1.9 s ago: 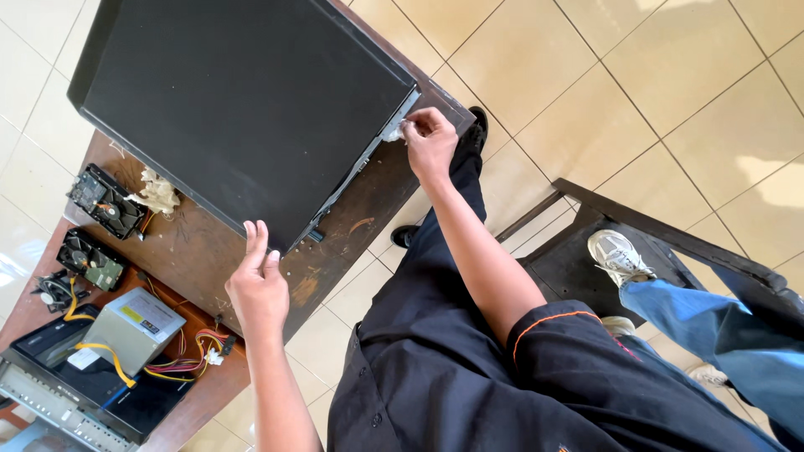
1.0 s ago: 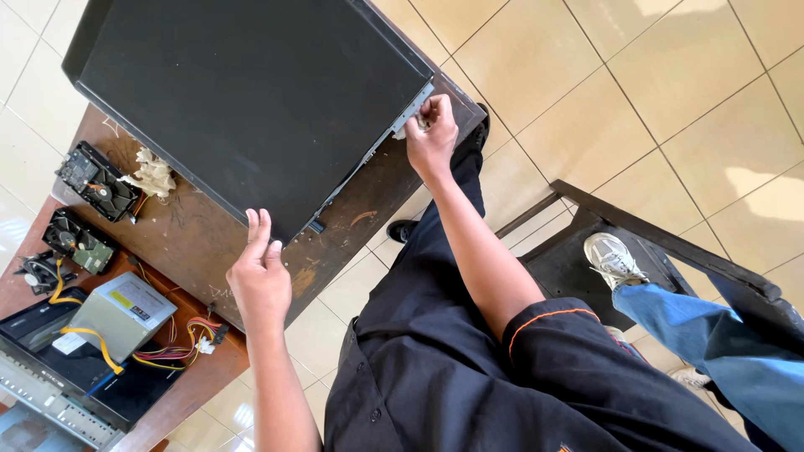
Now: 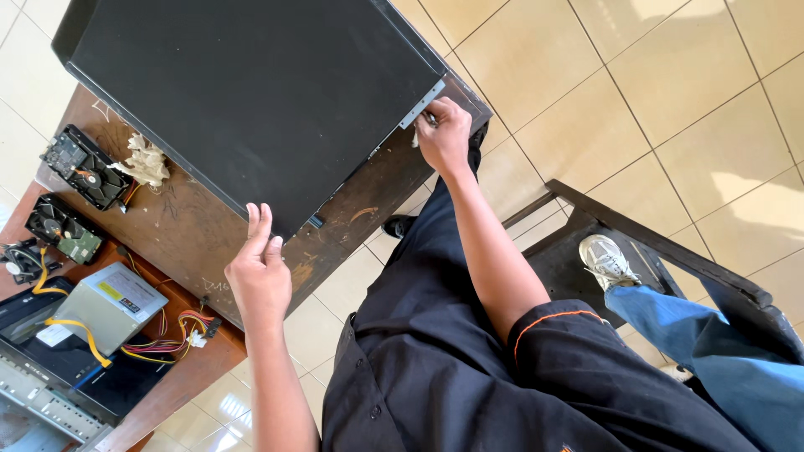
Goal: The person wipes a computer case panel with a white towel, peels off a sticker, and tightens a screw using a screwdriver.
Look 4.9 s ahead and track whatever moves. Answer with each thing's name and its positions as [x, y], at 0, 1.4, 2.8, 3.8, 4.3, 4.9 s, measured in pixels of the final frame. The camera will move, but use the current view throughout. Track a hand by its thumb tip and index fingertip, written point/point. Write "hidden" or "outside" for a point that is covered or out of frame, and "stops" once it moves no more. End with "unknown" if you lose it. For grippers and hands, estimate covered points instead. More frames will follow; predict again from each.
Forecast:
left hand: [274, 240]/[264, 205] [265, 243]/[252, 204] [440, 170]/[439, 151] [424, 106]/[429, 114] [421, 105]/[416, 121] [424, 112]/[424, 116]
right hand: [419, 115]/[415, 116] [346, 232]/[356, 235] [425, 128]/[422, 96] [431, 104]/[425, 47] stops

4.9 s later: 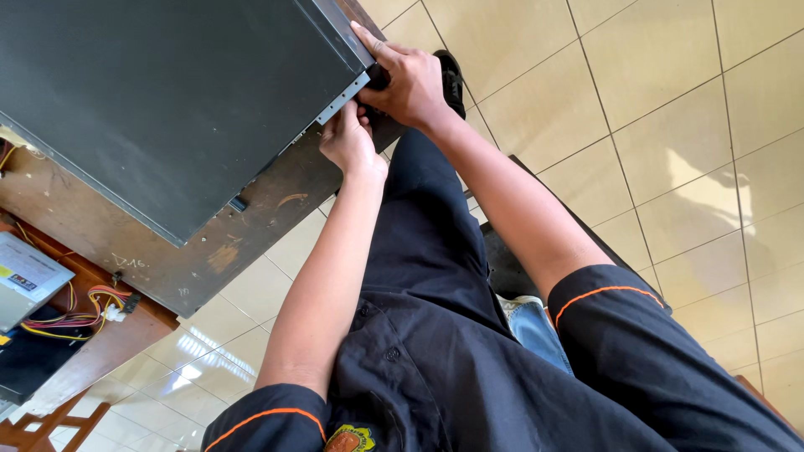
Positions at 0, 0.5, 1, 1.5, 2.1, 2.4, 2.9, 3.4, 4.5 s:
black computer case: [172, 94] [172, 94] [172, 94] [172, 94] [172, 94] [172, 94] [172, 94] [88, 38] [162, 120]
small crumpled white towel: hidden hidden hidden [377, 126] [350, 201] [241, 310] hidden hidden hidden
left hand: [353, 100]/[353, 105] [320, 191]/[313, 207] [237, 311]/[228, 335] [216, 259]/[212, 257] [158, 255]/[138, 239] [261, 310]/[231, 284] [176, 252]/[170, 237] [214, 212]/[137, 202] [182, 220]/[152, 210]
right hand: [364, 91]/[355, 25] [360, 89]/[350, 22] [350, 80]/[369, 68] [368, 107]/[375, 89] [382, 196]/[362, 161] [267, 271]/[237, 259] [243, 129]/[243, 83] [190, 32]/[205, 25] [383, 190]/[384, 187]

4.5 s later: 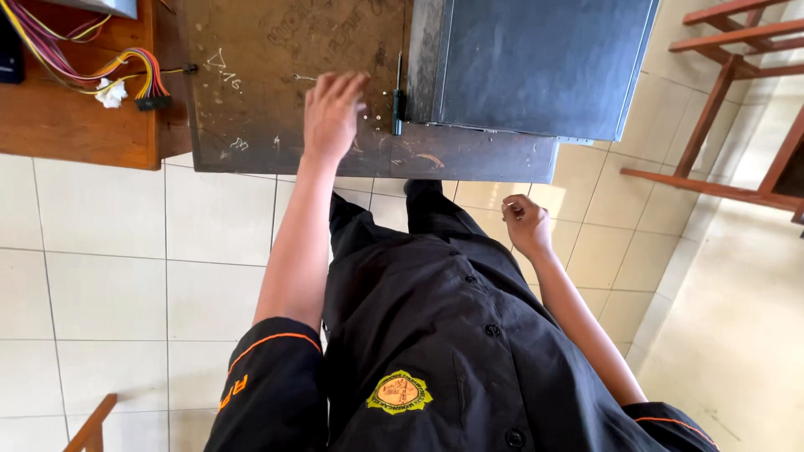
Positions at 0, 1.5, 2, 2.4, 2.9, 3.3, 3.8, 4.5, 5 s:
dark-handled screwdriver: [398, 99] [398, 99] [398, 99] [398, 99] [398, 99] [398, 99] [398, 99] [387, 105] [391, 123]
small metal screw: hidden hidden hidden hidden [322, 113] [322, 142] hidden hidden hidden
left hand: [358, 101]/[364, 74] [312, 113]/[323, 102] [374, 116]/[375, 112] [373, 101]/[374, 96] [338, 108]/[323, 86] [336, 141]/[318, 122] [303, 194]/[299, 194] [281, 217]/[277, 216] [320, 159]/[323, 139]
right hand: [507, 208]/[504, 207] [506, 232]/[503, 229] [507, 234]/[504, 230] [514, 231]/[511, 228] [512, 227]/[509, 224] [492, 221]/[489, 219] [439, 195]/[441, 186] [377, 134]/[386, 118] [388, 159]/[393, 136]

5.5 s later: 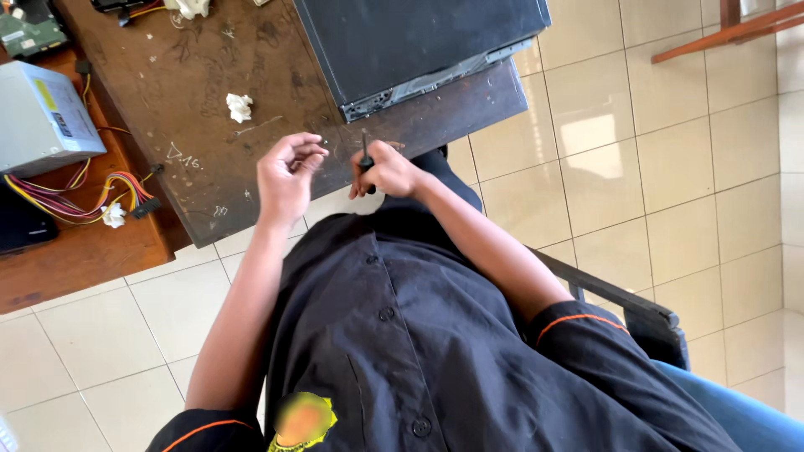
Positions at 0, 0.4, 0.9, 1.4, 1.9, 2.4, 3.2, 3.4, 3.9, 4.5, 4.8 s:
dark-handled screwdriver: [366, 161] [395, 119] [410, 117] [396, 130] [383, 138] [393, 137] [425, 108] [416, 105] [412, 109] [407, 109] [396, 112]
small metal screw: [325, 142] [364, 124] [369, 116] [352, 137] [344, 148] [350, 154] [381, 104] [372, 102] [366, 102] [371, 94] hidden
left hand: [322, 155]/[319, 137] [359, 127]/[360, 117] [367, 120]/[368, 101] [354, 139]/[351, 133] [342, 145]/[342, 142] [346, 153]/[344, 149] [342, 200]/[338, 178] [341, 202]/[337, 181] [335, 206]/[333, 184] [338, 211]/[333, 188] [340, 210]/[333, 186]
right hand: [359, 183]/[352, 185] [364, 136]/[361, 131] [370, 136]/[371, 130] [349, 143]/[355, 134] [344, 149]/[349, 141] [352, 154]/[354, 150] [384, 102]/[386, 97] [374, 97]/[379, 92] [370, 95]/[373, 94] [371, 92]/[378, 92] [373, 86]/[378, 88]

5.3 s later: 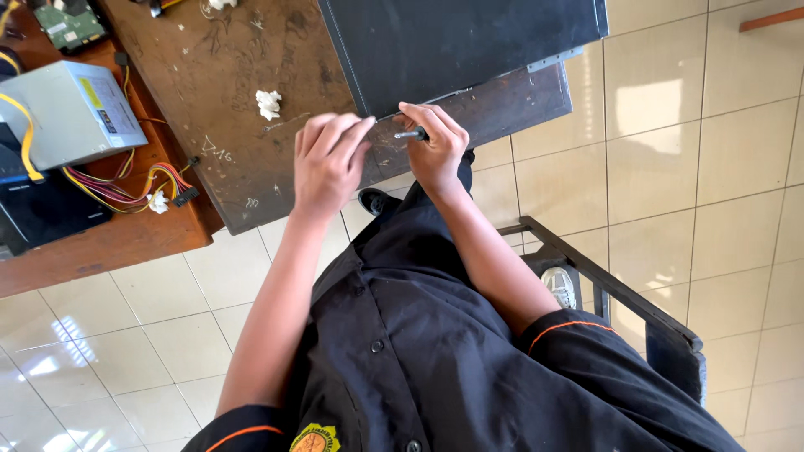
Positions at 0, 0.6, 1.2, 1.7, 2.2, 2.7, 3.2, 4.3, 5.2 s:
dark-handled screwdriver: [418, 134] [444, 116] [439, 117] [438, 119] [434, 120] [434, 130] [439, 129] [444, 134] [427, 150]
left hand: [367, 136]/[371, 124] [394, 115]/[395, 117] [393, 116]/[392, 115] [388, 117]/[390, 120] [391, 107]/[389, 114] [392, 110]/[395, 116] [392, 113]/[397, 115] [397, 115]/[401, 120] [399, 114]/[399, 115]
right hand: [397, 110]/[399, 110] [397, 115]/[441, 113] [391, 112]/[426, 121] [389, 112]/[425, 124] [389, 113]/[424, 125] [387, 118]/[396, 122] [394, 117]/[397, 122] [422, 143]/[423, 122] [423, 150]/[418, 136]

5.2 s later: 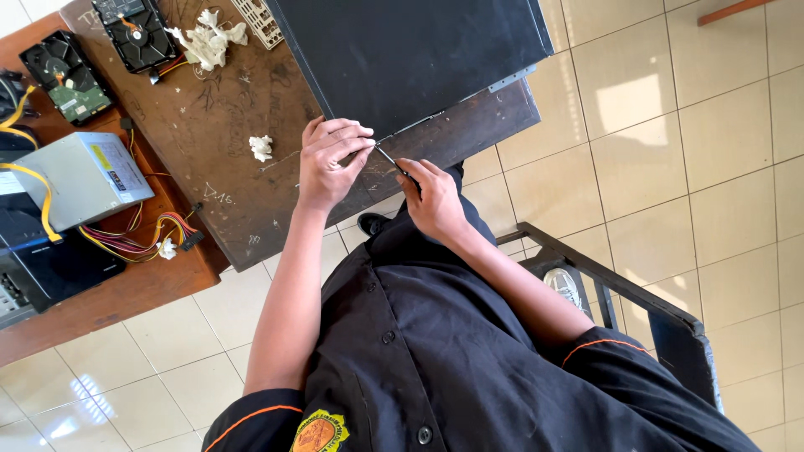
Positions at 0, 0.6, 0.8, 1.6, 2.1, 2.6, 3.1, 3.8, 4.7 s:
dark-handled screwdriver: [403, 173] [403, 173] [404, 173] [404, 173] [403, 173] [390, 184] [387, 187] stops
left hand: [373, 145]/[374, 146] [372, 144]/[373, 145] [373, 145]/[374, 145] [373, 145]/[374, 146] [372, 146]/[373, 146] [375, 188]/[368, 192] [407, 209]/[387, 188] [414, 213]/[410, 217] [409, 214]/[397, 212]
right hand: [400, 174]/[394, 162] [399, 174]/[394, 161] [398, 175]/[394, 162] [399, 175]/[394, 163] [398, 175]/[393, 163] [398, 174]/[383, 165] [391, 176]/[381, 166] [388, 182]/[378, 179] [376, 187]/[378, 174]

